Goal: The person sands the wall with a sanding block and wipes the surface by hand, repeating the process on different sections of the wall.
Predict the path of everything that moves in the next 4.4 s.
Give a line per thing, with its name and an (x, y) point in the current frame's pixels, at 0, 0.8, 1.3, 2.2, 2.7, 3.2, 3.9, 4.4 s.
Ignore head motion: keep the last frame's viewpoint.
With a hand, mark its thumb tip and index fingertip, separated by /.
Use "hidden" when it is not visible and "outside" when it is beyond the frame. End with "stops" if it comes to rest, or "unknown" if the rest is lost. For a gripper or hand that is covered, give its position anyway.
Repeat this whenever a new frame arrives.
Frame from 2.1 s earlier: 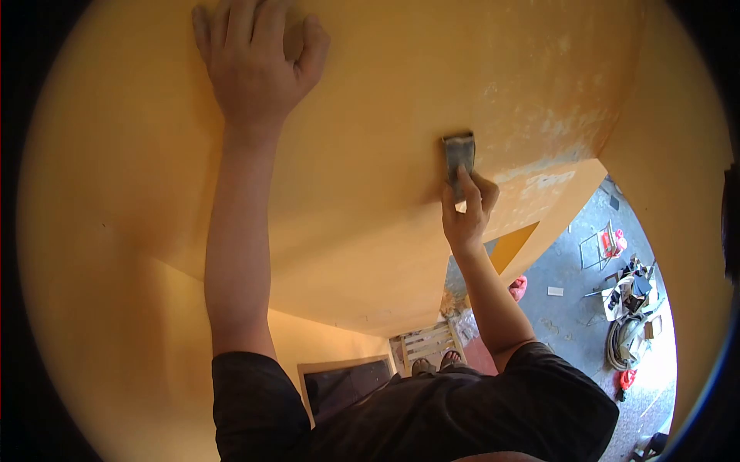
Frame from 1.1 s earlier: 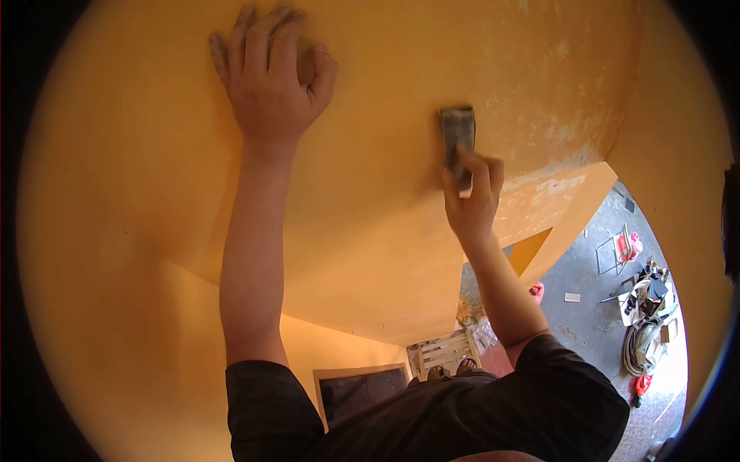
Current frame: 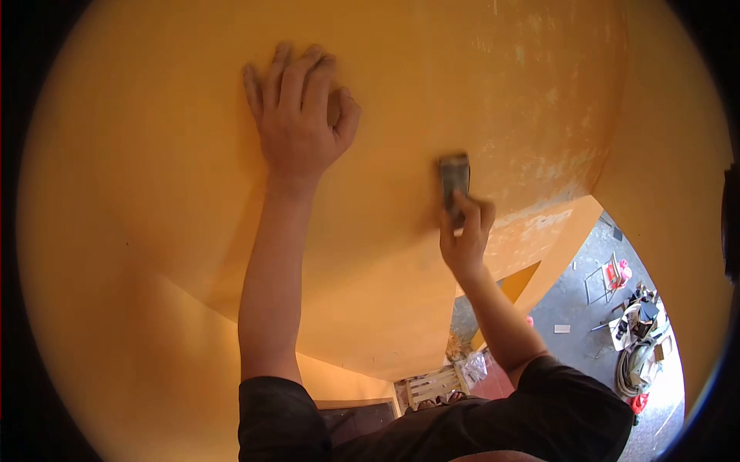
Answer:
dark gray sanding block: (454, 189) (456, 191) (458, 146) outside hidden hidden hidden hidden
left hand: (335, 87)/(331, 63) (338, 89)/(332, 65) (336, 89)/(331, 63) (327, 94)/(322, 67) outside outside outside unknown
right hand: (445, 216)/(454, 196) (442, 217)/(456, 196) (446, 173)/(461, 146) outside unknown

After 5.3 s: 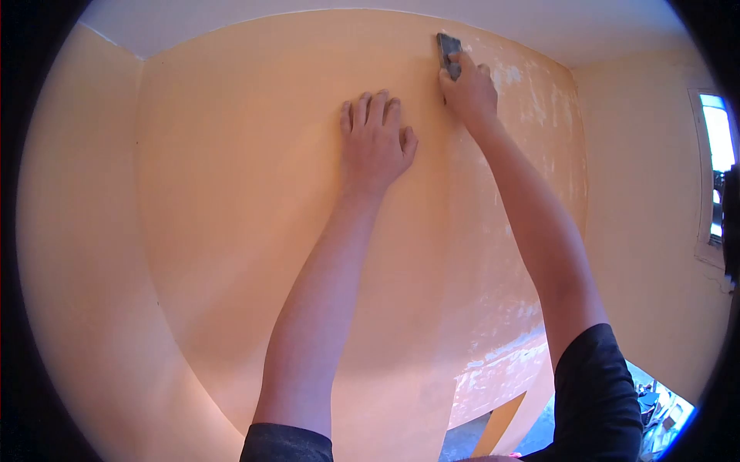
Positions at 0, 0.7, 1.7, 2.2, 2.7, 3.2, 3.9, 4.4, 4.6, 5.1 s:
dark gray sanding block: (450, 57) (457, 83) (445, 40) (450, 63) (455, 89) (451, 86) (452, 79) (450, 67) (448, 48) (454, 70)
right hand: (444, 72)/(453, 57) (448, 97)/(459, 82) (438, 51)/(446, 38) (445, 71)/(455, 58) (447, 85)/(458, 74) (440, 95)/(449, 81) (443, 102)/(452, 87) (440, 77)/(448, 64) (439, 56)/(448, 46) (442, 82)/(452, 68)

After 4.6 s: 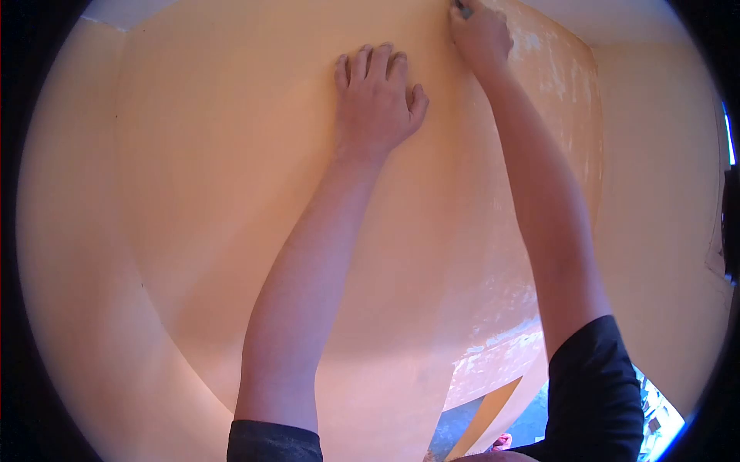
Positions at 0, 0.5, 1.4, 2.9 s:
dark gray sanding block: (462, 6) (469, 28) (467, 57) (472, 84)
right hand: (452, 13)/(462, 4) (455, 39)/(467, 26) (457, 75)/(469, 57) (458, 110)/(469, 91)

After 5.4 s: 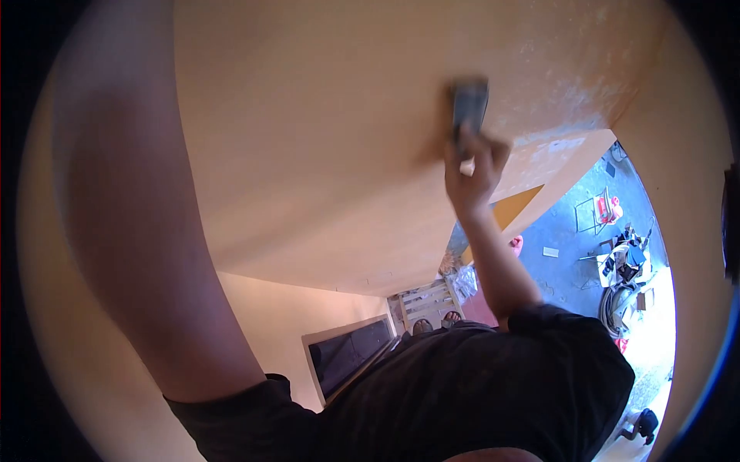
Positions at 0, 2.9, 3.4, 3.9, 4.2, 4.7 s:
dark gray sanding block: hidden hidden hidden (510, 321) (500, 356) hidden

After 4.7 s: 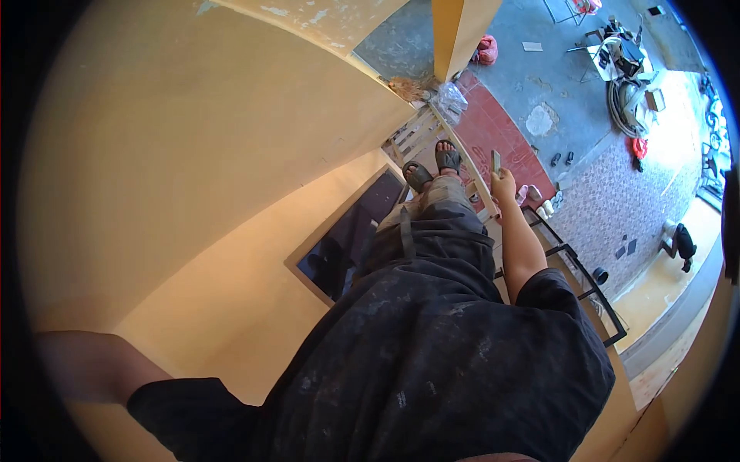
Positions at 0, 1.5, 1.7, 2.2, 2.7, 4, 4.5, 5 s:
dark gray sanding block: hidden (517, 201) (519, 199) (518, 199) hidden (82, 98) hidden hidden

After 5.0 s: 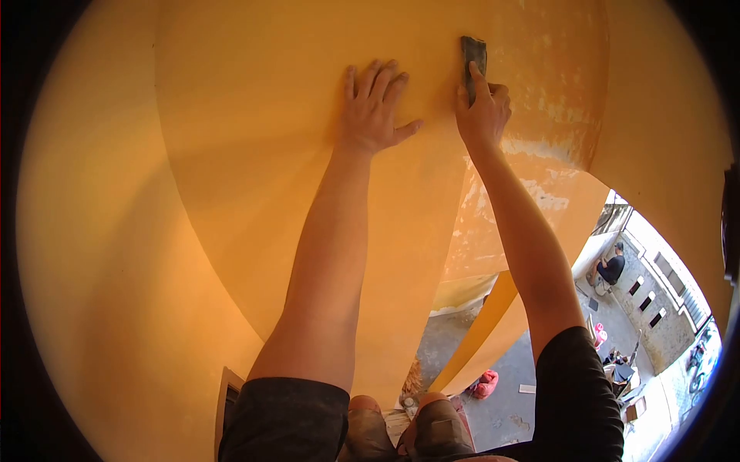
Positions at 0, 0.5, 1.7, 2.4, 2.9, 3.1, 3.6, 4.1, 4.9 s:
dark gray sanding block: (474, 69) (473, 72) (471, 172) (490, 156) (471, 90) stops
right hand: (461, 91)/(470, 66) (461, 101)/(469, 70) (457, 199)/(482, 160) (481, 181)/(499, 149) (465, 118)/(477, 87) (458, 122)/(470, 93) stops

